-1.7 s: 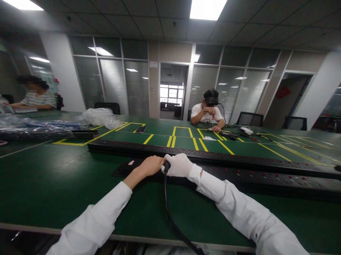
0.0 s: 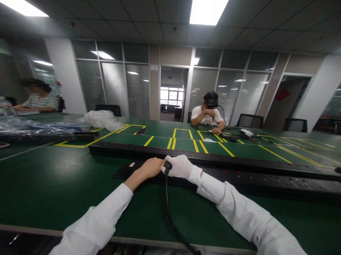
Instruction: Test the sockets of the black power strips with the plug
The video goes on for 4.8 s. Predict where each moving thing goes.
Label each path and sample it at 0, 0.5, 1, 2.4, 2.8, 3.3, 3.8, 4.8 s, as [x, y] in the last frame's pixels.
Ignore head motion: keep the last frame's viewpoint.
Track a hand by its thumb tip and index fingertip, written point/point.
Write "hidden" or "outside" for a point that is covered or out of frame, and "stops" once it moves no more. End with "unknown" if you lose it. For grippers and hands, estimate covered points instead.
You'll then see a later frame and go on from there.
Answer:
black plug with cable: [168, 167] [167, 166] [169, 164] [170, 162] [169, 164] [172, 160] [186, 163] [180, 168]
left hand: [165, 163]/[162, 168] [165, 164]/[162, 168] [163, 164]/[163, 167] [162, 164]/[163, 167] [163, 164]/[163, 168] [165, 162]/[162, 167] [166, 163]/[165, 163] [176, 169]/[180, 164]
right hand: [164, 167]/[168, 162] [163, 167]/[168, 162] [163, 164]/[168, 160] [164, 163]/[168, 160] [163, 166]/[168, 161] [167, 159]/[169, 161] [179, 160]/[182, 163] [185, 179]/[185, 166]

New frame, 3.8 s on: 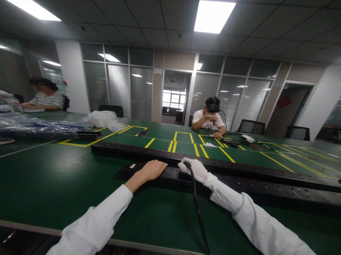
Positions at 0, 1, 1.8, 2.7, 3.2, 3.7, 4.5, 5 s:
black plug with cable: [186, 166] [181, 171] [181, 173] [167, 173] [167, 171] stops
long black power strip with small sticker: [222, 185] [220, 183] [227, 184] [213, 181] [205, 180] [205, 180] [201, 180] [200, 178]
left hand: [166, 166]/[165, 166] [177, 172]/[180, 167] [180, 181]/[180, 167] unknown
right hand: [180, 163]/[183, 167] [185, 183]/[186, 170] [199, 183]/[208, 175] [167, 173]/[167, 168] [165, 171]/[166, 167] [165, 172]/[167, 168] [164, 171]/[166, 167] [165, 170]/[166, 168]

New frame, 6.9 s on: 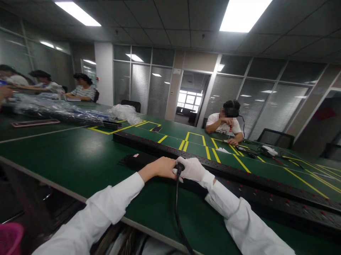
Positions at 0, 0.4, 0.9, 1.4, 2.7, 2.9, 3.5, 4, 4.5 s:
black plug with cable: [180, 168] [180, 169] [181, 166] [181, 166] [181, 166] [184, 162] [193, 162] [197, 169] [196, 169]
right hand: [176, 170]/[178, 165] [176, 170]/[179, 165] [177, 167]/[179, 163] [176, 167]/[179, 163] [176, 166]/[179, 163] [178, 162]/[179, 163] [188, 157]/[189, 162] [193, 166]/[193, 168] [191, 166]/[192, 168]

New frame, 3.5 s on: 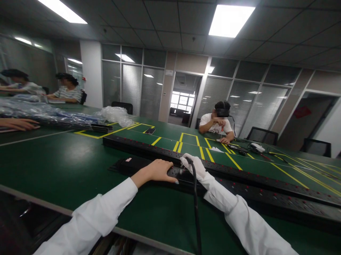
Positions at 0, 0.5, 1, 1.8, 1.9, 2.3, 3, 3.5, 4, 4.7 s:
black plug with cable: [188, 163] [191, 169] [190, 169] [190, 170] [190, 170] [187, 169] [188, 170] stops
right hand: [182, 158]/[183, 163] [187, 166]/[188, 168] [186, 167]/[187, 168] [185, 169]/[184, 167] [185, 168]/[184, 166] [183, 169]/[182, 164] [183, 169]/[184, 164] [183, 172]/[183, 164] stops

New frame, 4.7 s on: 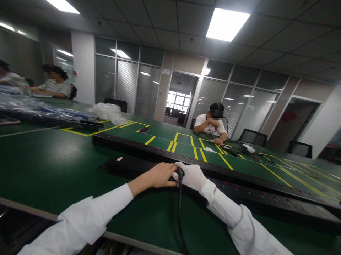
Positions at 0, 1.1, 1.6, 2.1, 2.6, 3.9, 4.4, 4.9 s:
black plug with cable: [180, 173] [168, 171] stops
long black power strip with small sticker: [212, 188] [205, 186] stops
left hand: [177, 184]/[177, 171] [167, 181]/[165, 171] stops
right hand: [175, 173]/[176, 164] [164, 172]/[170, 163] [165, 170]/[170, 167] stops

